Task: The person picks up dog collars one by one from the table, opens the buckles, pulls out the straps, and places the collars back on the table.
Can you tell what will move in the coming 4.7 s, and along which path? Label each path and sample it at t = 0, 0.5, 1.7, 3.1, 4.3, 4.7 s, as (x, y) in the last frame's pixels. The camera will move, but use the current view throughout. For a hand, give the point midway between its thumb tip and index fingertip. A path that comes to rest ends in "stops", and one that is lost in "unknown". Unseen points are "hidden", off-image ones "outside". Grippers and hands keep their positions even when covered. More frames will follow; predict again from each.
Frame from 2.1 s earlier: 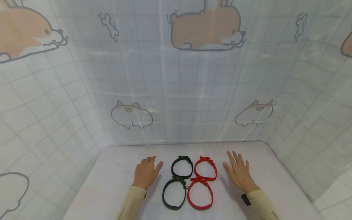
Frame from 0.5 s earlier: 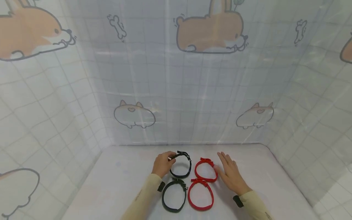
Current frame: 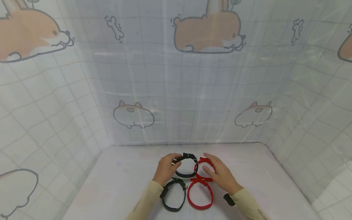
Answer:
black dog collar: (186, 166) (192, 170) (191, 176) (192, 174) (193, 172) (194, 172)
left hand: (177, 160) (183, 166) (193, 173) (191, 169) (194, 173) (194, 174)
right hand: (198, 162) (195, 165) (193, 174) stops

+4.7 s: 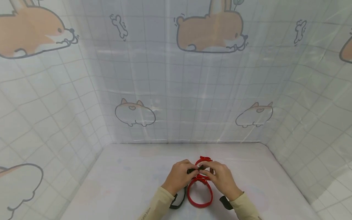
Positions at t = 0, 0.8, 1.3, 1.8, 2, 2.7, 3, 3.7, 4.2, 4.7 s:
black dog collar: (195, 170) (194, 170) (195, 169) (198, 172) (197, 174) (196, 174) (198, 175) (198, 177) stops

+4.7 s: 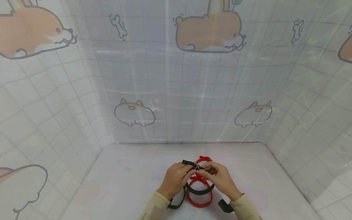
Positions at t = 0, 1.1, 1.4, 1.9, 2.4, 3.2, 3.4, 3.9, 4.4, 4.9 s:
black dog collar: (199, 178) (200, 178) (199, 179) (199, 180) (199, 181) (197, 181) (195, 180) (191, 182) (189, 168) (189, 156)
left hand: (191, 172) (191, 171) (189, 170) (190, 171) (190, 170) (187, 167) (184, 165) (177, 161) (169, 152) (164, 145)
right hand: (196, 172) (197, 171) (196, 170) (195, 171) (195, 171) (196, 170) (196, 170) (199, 167) (206, 156) (207, 147)

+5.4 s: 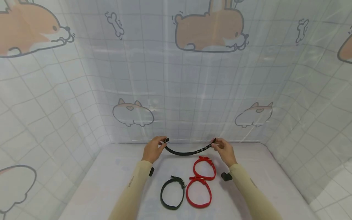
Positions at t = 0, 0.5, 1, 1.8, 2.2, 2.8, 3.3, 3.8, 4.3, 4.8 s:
red dog collar: (205, 168) (205, 168) (205, 168) (205, 168) (205, 169) (206, 168) (205, 164) (198, 165) (191, 166) (186, 170)
left hand: (162, 142) (156, 146) (151, 151) (148, 149) (153, 151) (161, 154) (167, 156) (179, 157) (183, 156) (183, 162)
right hand: (208, 144) (212, 151) (215, 157) (207, 165) (207, 166) (207, 162) (205, 157) (198, 156) (192, 159) (187, 163)

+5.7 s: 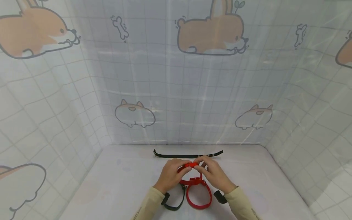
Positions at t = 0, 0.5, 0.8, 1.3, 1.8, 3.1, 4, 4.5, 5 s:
red dog collar: (190, 173) (191, 174) (191, 173) (191, 174) (190, 173) (194, 172) (196, 176) stops
left hand: (187, 167) (187, 168) (187, 168) (189, 168) (186, 168) (192, 172) (193, 177) (189, 172) (187, 171)

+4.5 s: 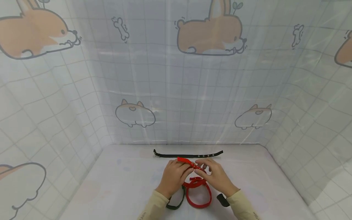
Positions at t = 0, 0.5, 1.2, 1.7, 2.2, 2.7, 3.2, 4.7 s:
red dog collar: (194, 174) (195, 175) (196, 177) (195, 177) (197, 178) (197, 176) (195, 178) (195, 181)

